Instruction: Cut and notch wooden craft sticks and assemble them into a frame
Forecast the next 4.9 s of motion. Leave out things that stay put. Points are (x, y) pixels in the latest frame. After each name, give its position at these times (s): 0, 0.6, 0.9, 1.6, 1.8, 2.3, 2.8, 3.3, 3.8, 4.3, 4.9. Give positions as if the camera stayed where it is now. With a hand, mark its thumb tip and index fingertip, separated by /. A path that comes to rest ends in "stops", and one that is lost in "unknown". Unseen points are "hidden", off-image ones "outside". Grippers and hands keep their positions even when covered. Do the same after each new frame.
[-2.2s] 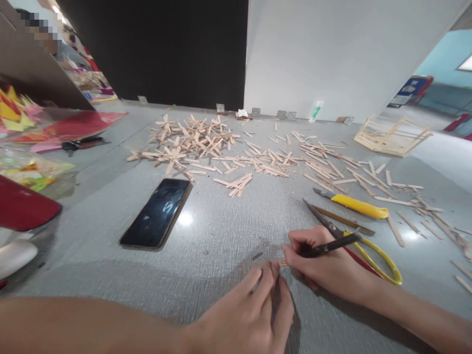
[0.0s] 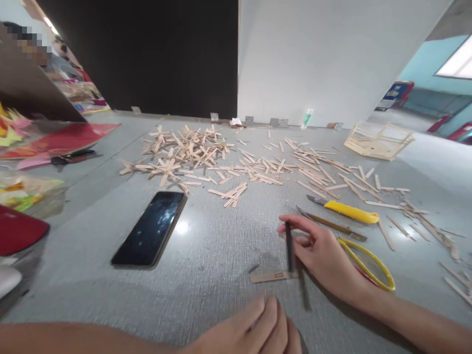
black pen: (289, 248) (254, 229) stops
yellow utility knife: (345, 209) (340, 202) (347, 205) (350, 214) (351, 217) (352, 252) (373, 266) (360, 277) (355, 276) (355, 294) (363, 296)
marked wooden craft stick: (274, 276) (257, 251) (261, 253) (283, 285) (279, 278) (280, 272) (282, 266) stops
left hand: (282, 334)/(285, 318) (279, 320)/(272, 276) (278, 319)/(273, 276) (289, 336)/(306, 305) (287, 346)/(289, 286) (286, 346)/(287, 283) (289, 344)/(295, 280) (287, 347)/(295, 279) (288, 348)/(294, 277) outside/(297, 280) (291, 353)/(295, 275)
right hand: (283, 239)/(277, 225) (349, 207)/(340, 211) (338, 199)/(336, 191) unknown

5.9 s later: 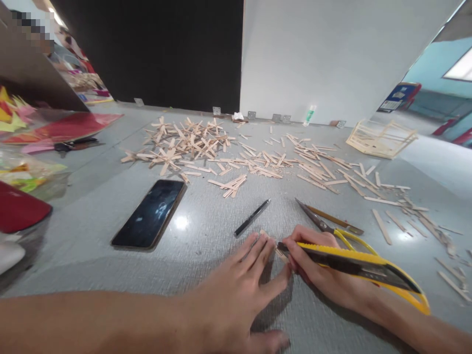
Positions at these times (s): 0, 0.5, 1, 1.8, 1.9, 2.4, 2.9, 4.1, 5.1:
yellow utility knife: (350, 265) (350, 275) (357, 272) (351, 263) (351, 263) (351, 262) (349, 261) (350, 268) (360, 279)
left hand: (291, 349)/(293, 270) outside/(299, 276) outside/(296, 273) outside/(297, 277) outside/(297, 276) outside/(296, 276) outside/(297, 275) outside/(294, 274) outside/(297, 276)
right hand: (285, 245)/(295, 260) (283, 246)/(299, 264) (287, 245)/(307, 265) (284, 243)/(295, 259) (284, 243)/(294, 260) (281, 244)/(292, 259) (282, 244)/(291, 259) (285, 246)/(301, 260) (288, 251)/(307, 267)

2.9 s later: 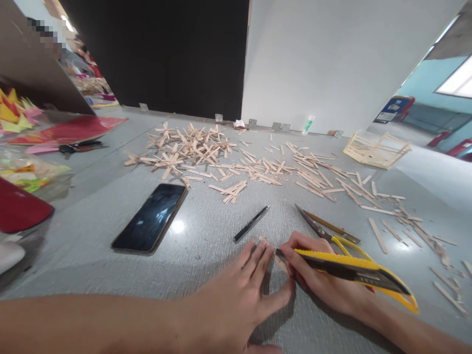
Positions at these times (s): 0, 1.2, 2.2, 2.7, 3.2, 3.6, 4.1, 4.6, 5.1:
yellow utility knife: (345, 268) (346, 275) (356, 286) (360, 292) (361, 286) (376, 258) (372, 258) (350, 268) (351, 278)
marked wooden craft stick: (277, 260) (277, 259) (278, 263) (273, 258) (284, 269) (289, 269) (289, 271) (283, 264) (284, 265)
left hand: outside/(294, 282) outside/(292, 281) outside/(295, 283) (283, 343)/(283, 264) (279, 319)/(282, 303) outside/(289, 298) outside/(298, 278) (287, 346)/(296, 273) (291, 350)/(299, 278)
right hand: (281, 250)/(289, 266) (283, 252)/(299, 266) (286, 258)/(304, 274) (288, 254)/(301, 274) (293, 246)/(306, 268) (304, 230)/(312, 258) (298, 240)/(309, 265) (284, 252)/(295, 268) (284, 252)/(297, 271)

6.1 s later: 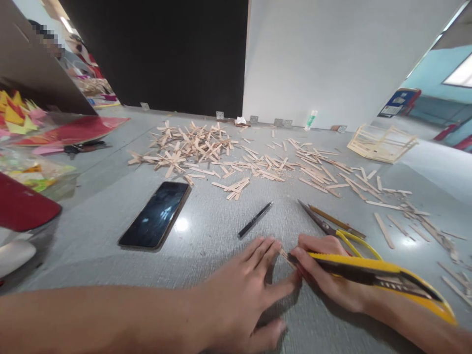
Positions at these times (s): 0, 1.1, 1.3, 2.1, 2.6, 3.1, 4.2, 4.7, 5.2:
yellow utility knife: (365, 273) (357, 262) (356, 263) (365, 275) (362, 261) (362, 271) (352, 254) (352, 272) (357, 272)
left hand: (289, 331)/(302, 272) (290, 337)/(301, 275) (289, 336)/(301, 274) (291, 337)/(306, 276) (291, 339)/(304, 274) (290, 338)/(304, 275) (292, 338)/(302, 268) (291, 336)/(301, 265) (289, 334)/(300, 261)
right hand: (292, 250)/(314, 274) (288, 248)/(304, 266) (289, 249)/(301, 264) (291, 254)/(308, 272) (291, 241)/(306, 266) (292, 243)/(302, 263) (287, 241)/(298, 258) (288, 243)/(303, 263) (290, 246)/(306, 268)

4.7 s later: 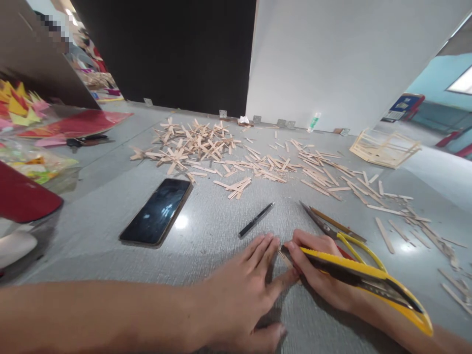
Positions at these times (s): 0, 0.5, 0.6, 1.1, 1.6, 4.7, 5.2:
yellow utility knife: (353, 275) (358, 276) (359, 277) (357, 263) (353, 263) (366, 271) (362, 273)
marked wooden craft stick: (285, 259) (285, 259) (285, 259) (286, 260) (286, 259) (287, 272) (285, 265)
left hand: (289, 337)/(301, 266) (287, 334)/(300, 262) (286, 335)/(300, 262) (288, 330)/(302, 268) (288, 329)/(300, 268) (264, 262)/(265, 267) (272, 294)/(276, 267)

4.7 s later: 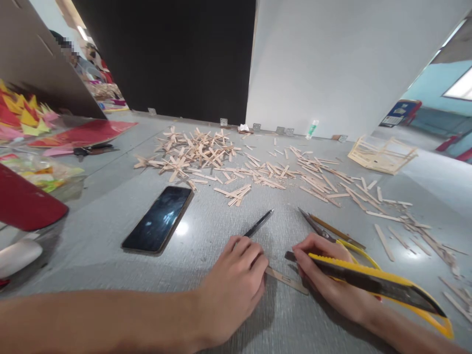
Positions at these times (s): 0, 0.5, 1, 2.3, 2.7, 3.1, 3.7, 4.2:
yellow utility knife: (363, 278) (359, 280) (355, 280) (352, 279) (352, 289) (353, 291) (355, 272) (348, 270)
marked wooden craft stick: (286, 280) (284, 272) (283, 272) (283, 270) (283, 270) (281, 268) stops
left hand: (262, 270)/(264, 275) (271, 303)/(275, 275) (274, 304)/(277, 274) (280, 313)/(290, 275) (273, 318)/(285, 284) (272, 314)/(280, 283) stops
right hand: (292, 252)/(300, 269) (288, 260)/(300, 280) (285, 261)/(298, 280) (285, 257)/(296, 277) (285, 259)/(298, 277) (284, 259)/(306, 280) (286, 253)/(303, 277) (281, 254)/(292, 271)

